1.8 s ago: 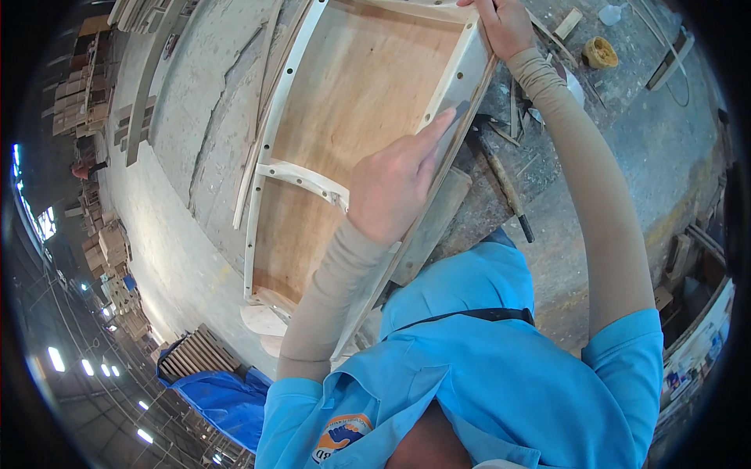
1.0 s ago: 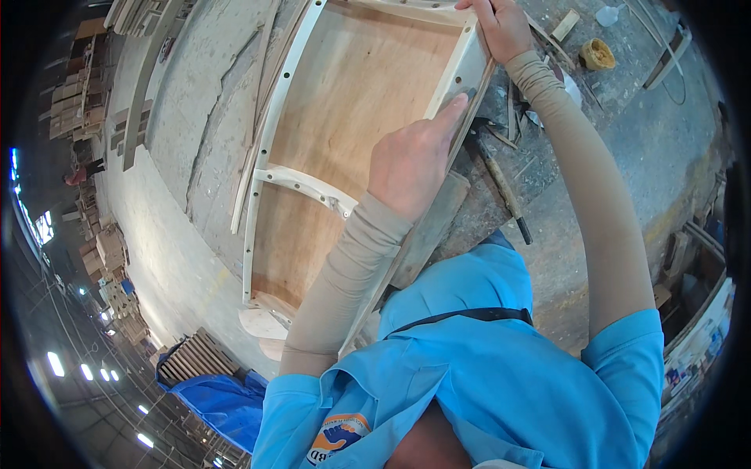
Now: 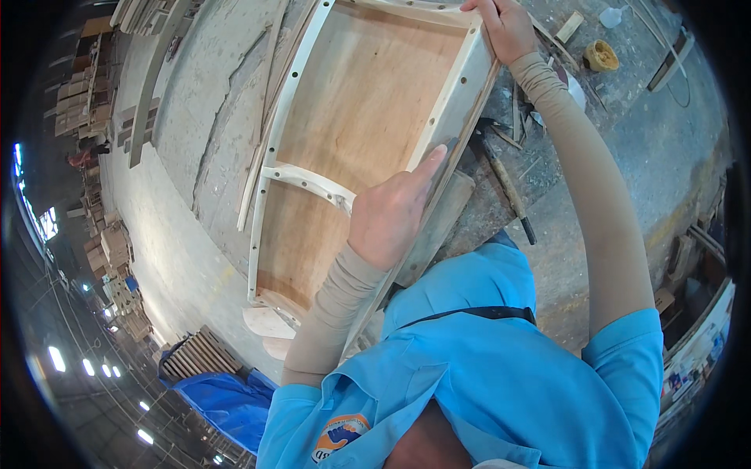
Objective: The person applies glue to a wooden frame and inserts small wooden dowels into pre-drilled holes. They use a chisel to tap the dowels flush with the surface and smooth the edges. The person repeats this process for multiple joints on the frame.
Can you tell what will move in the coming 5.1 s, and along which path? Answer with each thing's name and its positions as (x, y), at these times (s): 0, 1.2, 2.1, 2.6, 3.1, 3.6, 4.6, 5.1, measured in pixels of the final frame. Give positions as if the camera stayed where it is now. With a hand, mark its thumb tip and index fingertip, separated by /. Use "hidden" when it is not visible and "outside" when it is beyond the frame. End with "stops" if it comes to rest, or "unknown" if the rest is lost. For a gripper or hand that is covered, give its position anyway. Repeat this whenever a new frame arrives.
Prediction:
flat steel chisel blade: (441, 158) (464, 116) (471, 103) (465, 118) (450, 145) (439, 166) (460, 119) (448, 102)
left hand: (422, 188)/(442, 148) (443, 145)/(460, 104) (451, 124)/(469, 90) (441, 143)/(464, 105) (426, 172)/(450, 131) (419, 193)/(441, 151) (446, 147)/(455, 105) (433, 127)/(446, 92)

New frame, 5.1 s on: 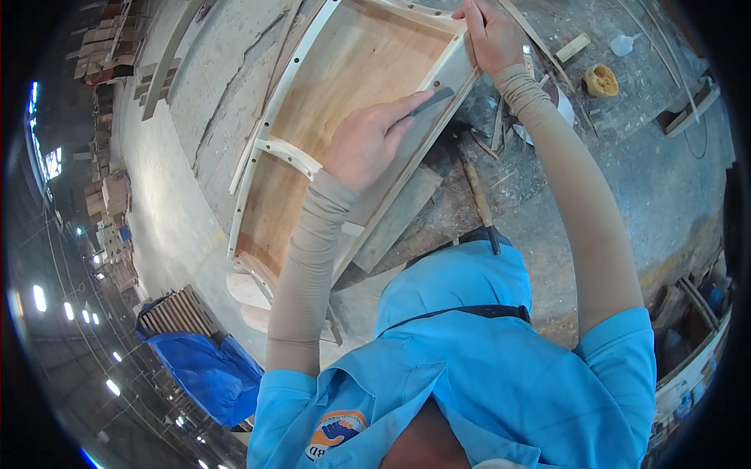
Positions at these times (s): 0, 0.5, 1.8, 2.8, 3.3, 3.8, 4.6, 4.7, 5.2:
flat steel chisel blade: (425, 103) (421, 107) (416, 99) (422, 95) (425, 96) (398, 127) (424, 104) (422, 109) (406, 131)
left hand: (406, 124)/(425, 93) (402, 126)/(418, 97) (398, 120)/(413, 98) (409, 109)/(427, 91) (410, 108)/(430, 89) (383, 129)/(405, 113) (405, 118)/(425, 96) (402, 123)/(423, 101) (386, 145)/(406, 122)

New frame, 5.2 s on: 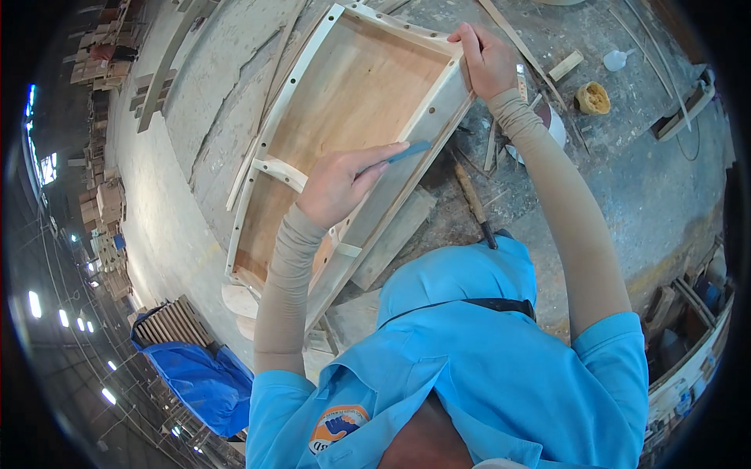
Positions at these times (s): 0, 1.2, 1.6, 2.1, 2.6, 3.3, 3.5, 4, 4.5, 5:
flat steel chisel blade: (401, 155) (401, 168) (357, 183) (354, 203) (378, 202) (386, 184) (385, 176) (406, 168) (398, 160) (403, 157)
curved wooden frame with plywood panel: (337, 156) (338, 157) (327, 169) (327, 169) (327, 169) (332, 167) (336, 166) (338, 163) (339, 169) (335, 172)
left hand: (383, 169)/(401, 146) (386, 188)/(398, 157) (352, 210)/(350, 177) (350, 230)/(346, 200) (371, 227)/(371, 195) (376, 213)/(379, 180) (377, 208)/(378, 176) (393, 198)/(398, 165) (388, 188)/(392, 154) (392, 186)/(396, 154)
right hand: (462, 28)/(452, 38) (462, 25)/(452, 37) (464, 80)/(462, 40) (467, 165)/(450, 132) (469, 151)/(458, 115) (459, 117)/(430, 91) (455, 117)/(430, 93) (436, 106)/(425, 91) (462, 125)/(461, 116) (464, 127)/(461, 117)

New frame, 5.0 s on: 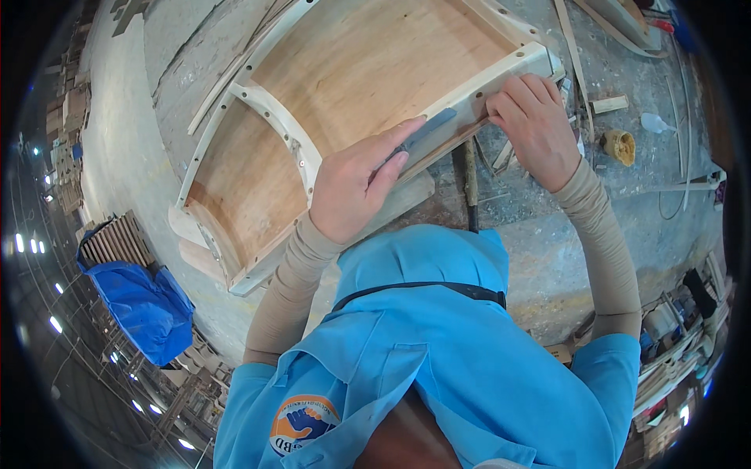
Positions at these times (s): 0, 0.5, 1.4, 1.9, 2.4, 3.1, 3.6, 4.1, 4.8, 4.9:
flat steel chisel blade: (424, 130) (424, 130) (425, 132) (427, 131) (433, 136) (459, 145) (469, 128) (468, 127) (454, 122) (456, 123)
left hand: (400, 159)/(416, 123) (400, 159)/(417, 123) (403, 160)/(422, 125) (406, 157)/(424, 123) (406, 160)/(429, 128) (431, 178)/(459, 142) (428, 171)/(466, 130) (427, 167)/(460, 126) (424, 137)/(453, 111) (424, 138)/(454, 112)
right hand: (499, 120)/(501, 110) (500, 124)/(503, 117) (498, 159)/(492, 137) (490, 119)/(493, 111) (489, 120)/(492, 114) (534, 117)/(548, 83) (548, 54)/(545, 23) (552, 56)/(545, 25) (559, 42)/(534, 23) (560, 43)/(533, 24)

